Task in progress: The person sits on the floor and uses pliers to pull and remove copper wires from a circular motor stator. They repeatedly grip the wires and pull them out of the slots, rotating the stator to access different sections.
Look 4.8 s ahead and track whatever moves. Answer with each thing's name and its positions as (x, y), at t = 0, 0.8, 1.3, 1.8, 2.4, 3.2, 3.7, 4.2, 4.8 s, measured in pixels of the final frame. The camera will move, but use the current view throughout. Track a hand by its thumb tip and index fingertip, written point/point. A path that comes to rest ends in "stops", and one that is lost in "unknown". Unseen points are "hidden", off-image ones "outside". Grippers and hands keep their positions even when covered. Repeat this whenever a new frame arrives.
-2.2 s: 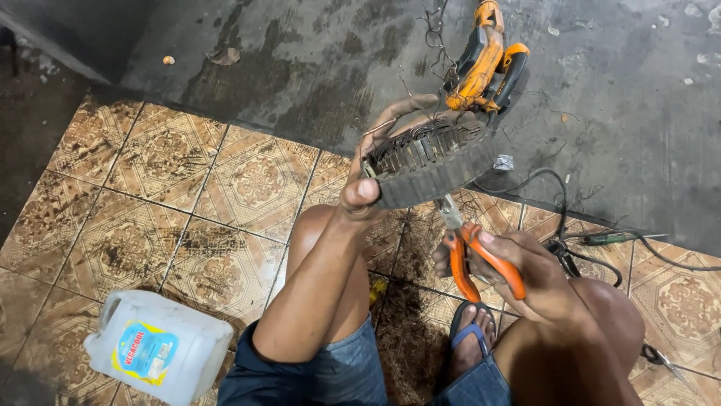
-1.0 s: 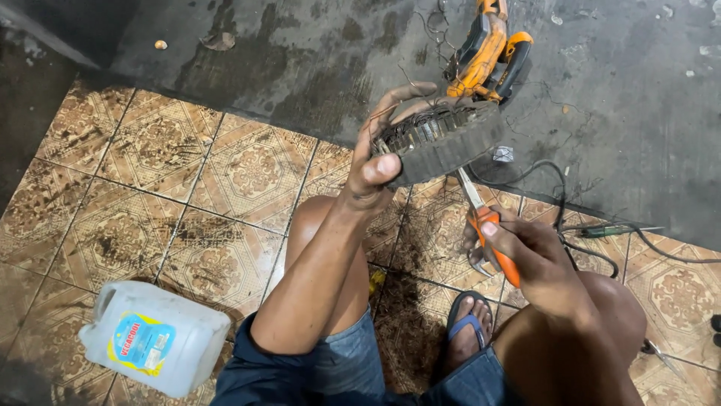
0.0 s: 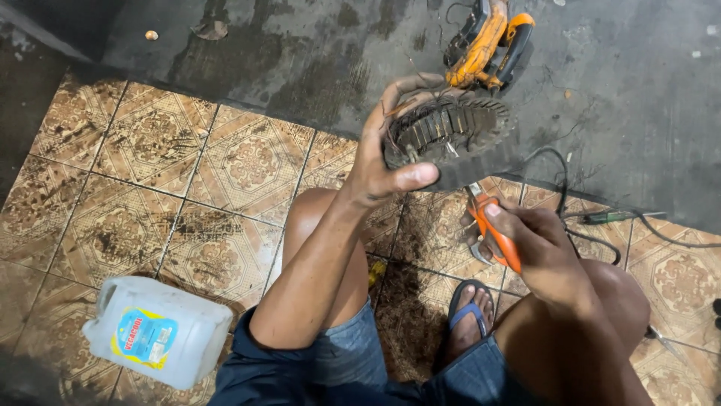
circular metal motor stator: (451, 140) (444, 130) (407, 98) (402, 101) (452, 129) (426, 112) (429, 130) (452, 150) (442, 149)
orange-handled needle-nose pliers: (483, 210) (469, 209) (470, 216) (468, 215) (476, 214) (465, 210) (457, 209) (472, 209) (486, 217)
left hand: (432, 175)/(431, 77) (416, 149)/(422, 84) (322, 95)/(420, 71) (321, 103)/(416, 72) (431, 152)/(423, 85) (362, 111)/(416, 94) (380, 148)/(402, 89) (415, 177)/(428, 93) (385, 183)/(426, 93)
right hand: (489, 204)/(477, 240) (465, 218)/(462, 224) (476, 226)/(465, 243) (464, 227)/(458, 236) (469, 220)/(470, 218) (479, 221)/(448, 223) (450, 221)/(443, 218) (461, 223)/(465, 216) (499, 217)/(504, 255)

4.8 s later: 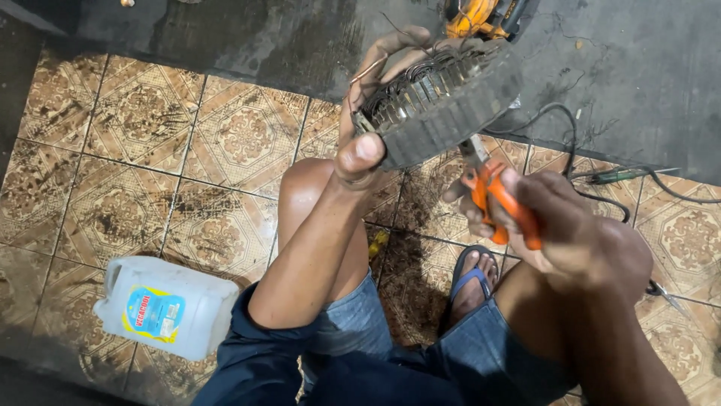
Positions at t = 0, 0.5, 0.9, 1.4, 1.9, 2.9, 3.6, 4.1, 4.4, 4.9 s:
circular metal motor stator: (442, 104) (444, 107) (428, 108) (411, 107) (434, 96) (435, 111) (453, 124) (436, 110) (433, 103) (441, 105)
orange-handled needle-nose pliers: (491, 180) (477, 173) (488, 186) (502, 207) (502, 197) (513, 197) (485, 178) (498, 184) (486, 176) (472, 167)
left hand: (378, 144)/(422, 39) (405, 131)/(413, 49) (328, 122)/(413, 60) (323, 168)/(368, 35) (380, 149)/(374, 35) (366, 161)/(401, 42) (410, 175)/(415, 37) (369, 143)/(417, 45) (369, 140)/(419, 42) (397, 138)/(416, 42)
right hand: (505, 180)/(510, 219) (466, 189)/(473, 180) (486, 204)/(474, 201) (538, 245)/(529, 234) (501, 214)/(488, 221) (547, 196)/(538, 241) (477, 205)/(481, 218) (518, 182)/(523, 236) (505, 167)/(493, 207) (470, 185)/(473, 210)

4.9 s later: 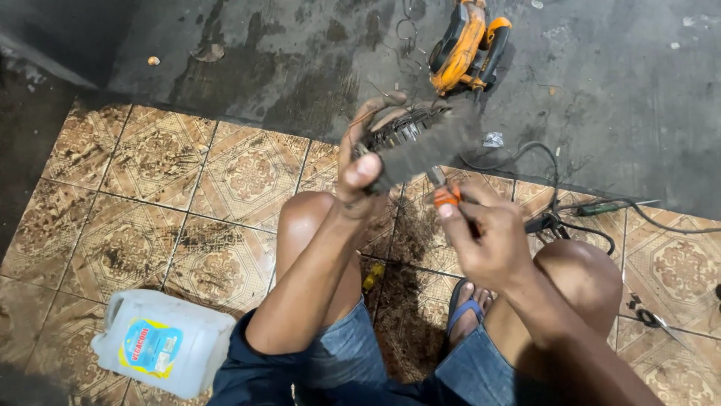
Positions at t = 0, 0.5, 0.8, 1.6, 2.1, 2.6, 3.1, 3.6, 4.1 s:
circular metal motor stator: (415, 144) (419, 137) (423, 138) (420, 142) (429, 148) (420, 139) (429, 136) (423, 139) (401, 133)
left hand: (378, 171)/(393, 96) (367, 156)/(398, 90) (386, 156)/(402, 97) (388, 163)/(399, 99) (399, 175)/(403, 95) (374, 170)/(406, 103) (384, 143)/(413, 108) (366, 146)/(404, 106) (347, 139)/(389, 98)
right hand: (445, 212)/(450, 234) (480, 171)/(479, 217) (469, 172)/(472, 220) (453, 184)/(451, 227) (447, 205)/(441, 228) (457, 193)/(442, 204) (431, 206)/(439, 207) (469, 191)/(476, 234) (490, 182)/(501, 224)

